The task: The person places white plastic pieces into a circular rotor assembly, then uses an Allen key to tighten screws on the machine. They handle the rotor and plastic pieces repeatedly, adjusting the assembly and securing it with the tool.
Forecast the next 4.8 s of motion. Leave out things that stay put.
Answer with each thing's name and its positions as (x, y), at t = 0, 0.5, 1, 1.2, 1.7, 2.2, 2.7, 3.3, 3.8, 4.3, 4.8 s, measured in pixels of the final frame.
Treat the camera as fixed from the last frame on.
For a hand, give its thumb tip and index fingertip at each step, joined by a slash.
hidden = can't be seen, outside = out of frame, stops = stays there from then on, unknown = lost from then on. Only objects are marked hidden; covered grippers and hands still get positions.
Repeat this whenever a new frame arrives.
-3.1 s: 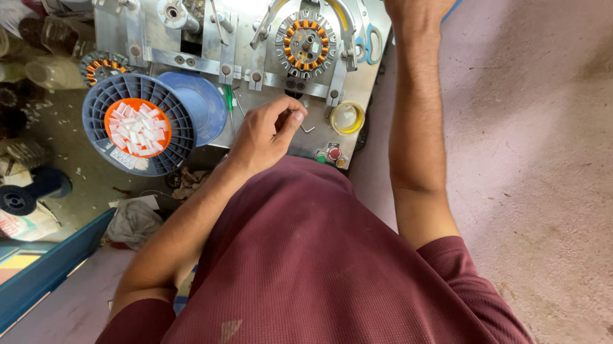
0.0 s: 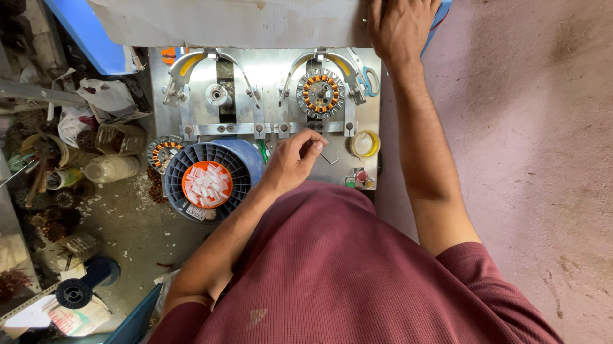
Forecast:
left hand: (322, 144)/(323, 143) (321, 145)/(322, 144) (321, 147)/(321, 147) (319, 150)/(320, 149) (321, 158)/(322, 158) (321, 157)/(322, 154) (323, 158)/(324, 157) (328, 159)/(325, 161) (331, 154)/(323, 166) (331, 168)/(321, 175) (316, 173)/(315, 175)

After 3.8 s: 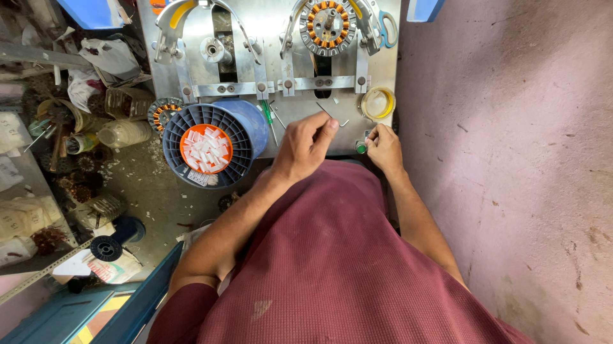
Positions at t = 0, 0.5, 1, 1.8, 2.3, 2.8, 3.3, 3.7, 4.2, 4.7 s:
left hand: (336, 122)/(328, 135) (337, 136)/(326, 145) (320, 143)/(319, 145) (300, 166)/(297, 165) (235, 178)/(232, 173) (93, 199)/(98, 198) (202, 214)/(203, 215) (219, 189)/(221, 190) (224, 184)/(225, 185) (281, 169)/(279, 169)
right hand: (367, 140)/(373, 138) (353, 112)/(354, 111) (376, 9)/(375, 14) (343, 45)/(344, 44) (345, 24)/(348, 25) (341, 33)/(346, 37) (330, 37)/(336, 44) (329, 37)/(335, 47) (346, 54)/(348, 54) (325, 129)/(334, 123)

